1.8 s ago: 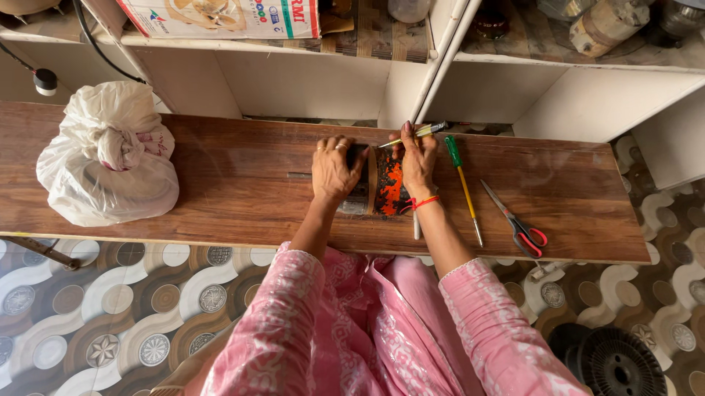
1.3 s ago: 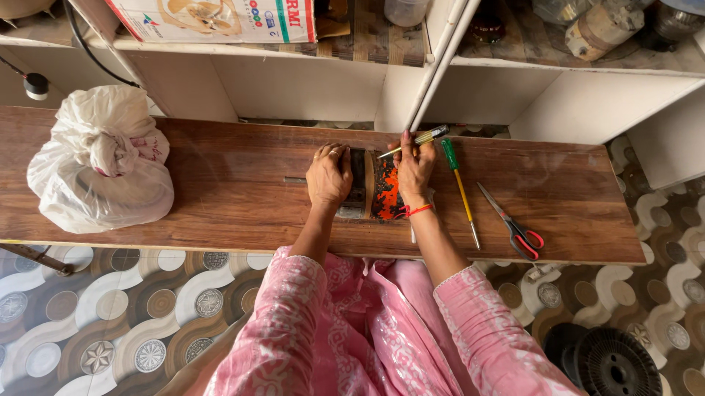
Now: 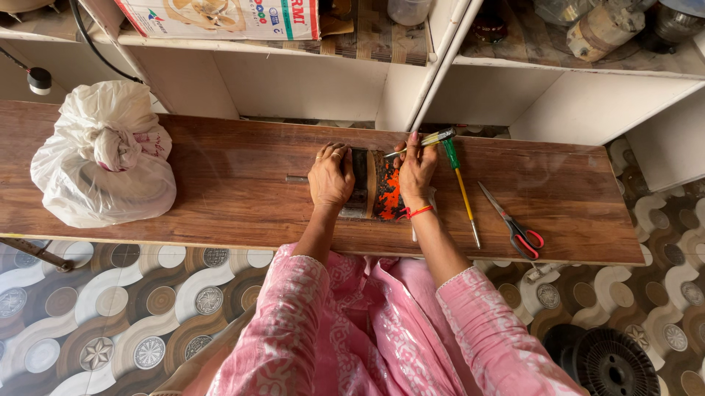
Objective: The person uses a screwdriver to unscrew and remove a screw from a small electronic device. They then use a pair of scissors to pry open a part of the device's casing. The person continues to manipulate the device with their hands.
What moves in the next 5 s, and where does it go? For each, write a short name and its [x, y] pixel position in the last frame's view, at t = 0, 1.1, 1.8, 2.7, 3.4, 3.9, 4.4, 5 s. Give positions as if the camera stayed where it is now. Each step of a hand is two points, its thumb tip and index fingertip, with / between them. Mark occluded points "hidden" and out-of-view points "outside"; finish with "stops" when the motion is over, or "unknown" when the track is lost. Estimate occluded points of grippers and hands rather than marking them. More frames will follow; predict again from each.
left hand: [347, 152]/[346, 147] [348, 152]/[347, 147] [348, 150]/[347, 146] [352, 152]/[348, 147] [355, 149]/[350, 144] [366, 151]/[365, 145] [366, 153]/[361, 145] [359, 157]/[356, 149]

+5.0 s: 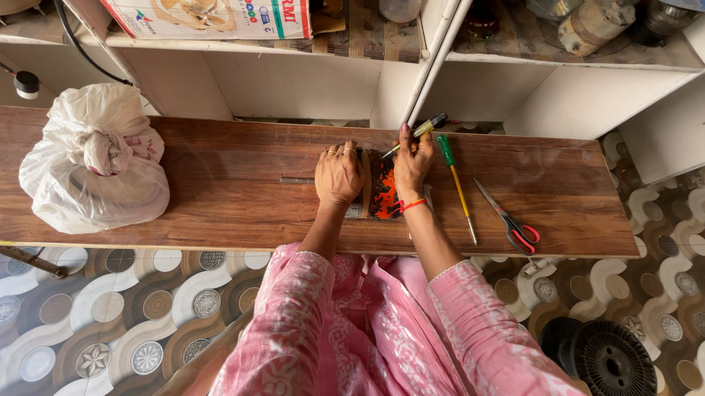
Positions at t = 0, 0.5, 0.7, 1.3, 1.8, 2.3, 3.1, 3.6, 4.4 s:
small yellow tester screwdriver with black cap: [416, 134] [414, 133] [418, 137] [417, 141] [418, 141] [414, 140] [412, 142] [409, 144] [403, 147]
left hand: [352, 157]/[349, 150] [354, 158]/[350, 149] [354, 158]/[350, 151] [357, 154]/[350, 154] [359, 152]/[351, 151] [358, 154]/[351, 152] [349, 150]/[344, 146] [331, 145]/[330, 144] [332, 147]/[330, 143]
right hand: [404, 128]/[403, 133] [398, 127]/[400, 133] [401, 127]/[399, 136] [410, 126]/[407, 136] [405, 127]/[405, 140] [402, 128]/[399, 139] [394, 130]/[395, 142] [391, 129]/[392, 143] [381, 137]/[387, 148]

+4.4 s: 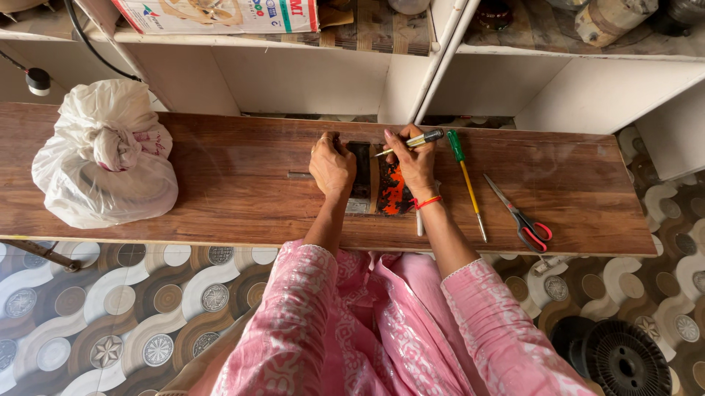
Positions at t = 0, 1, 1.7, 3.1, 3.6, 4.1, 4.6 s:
small yellow tester screwdriver with black cap: [411, 143] [394, 128] [397, 140] [399, 132] [400, 153] [391, 137] [391, 140]
left hand: [339, 143]/[336, 139] [332, 143]/[332, 137] [327, 145]/[332, 134] [367, 143]/[345, 128] [357, 132]/[341, 139] [357, 138]/[352, 135] [352, 133]/[349, 133]
right hand: [388, 133]/[394, 144] [370, 140]/[373, 141] [371, 150]/[380, 149] [373, 131]/[381, 133] [372, 171]/[377, 168] [362, 158]/[378, 155] [362, 160]/[375, 158]

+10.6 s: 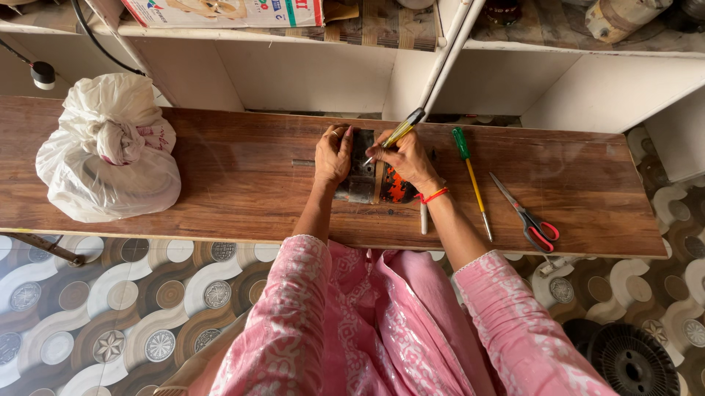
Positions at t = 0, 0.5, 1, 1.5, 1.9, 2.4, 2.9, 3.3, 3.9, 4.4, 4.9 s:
small yellow tester screwdriver with black cap: [395, 135] [394, 137] [390, 139] [371, 129] [346, 125] [348, 128] [362, 134] [354, 165] [347, 151] [358, 147] [352, 143]
left hand: [350, 129]/[354, 128] [349, 129]/[354, 129] [347, 128]/[353, 129] [369, 126]/[365, 116] [354, 121]/[350, 121] [362, 134]/[348, 133] [374, 139]/[367, 137] [362, 168]/[361, 162] [365, 161]/[358, 155] [371, 148]/[351, 148] [367, 155]/[359, 152]
right hand: [366, 153]/[372, 153] [362, 160]/[372, 154] [363, 162]/[373, 158] [355, 158]/[361, 145] [360, 138]/[371, 145] [367, 137]/[362, 139] [364, 142]/[370, 148] stops

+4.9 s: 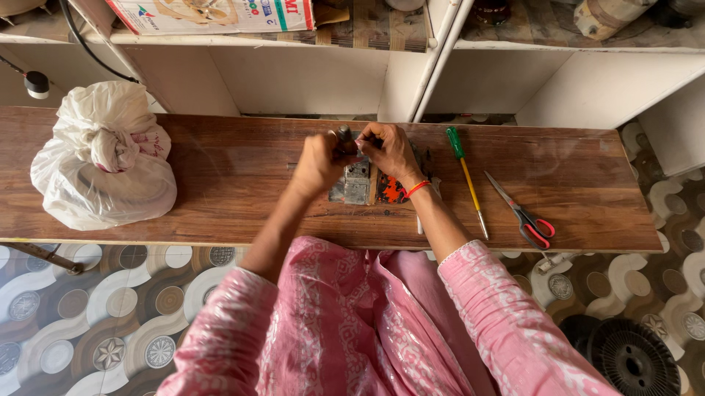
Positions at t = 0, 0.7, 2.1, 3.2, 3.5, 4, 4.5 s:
small yellow tester screwdriver with black cap: [345, 144] [349, 144] [355, 143] [370, 134] [370, 138] [369, 144] [372, 154]
left hand: [360, 156]/[352, 153] [362, 160]/[352, 149] [359, 158]/[359, 151] [378, 193]/[355, 128] [362, 172]/[357, 130] [351, 132]/[347, 131] [349, 131]/[346, 132]
right hand: [356, 141]/[363, 146] [357, 140]/[362, 144] [365, 133]/[365, 139] [361, 138]/[364, 114] [364, 145]/[369, 123] [365, 151]/[372, 129] [369, 158]/[370, 148]

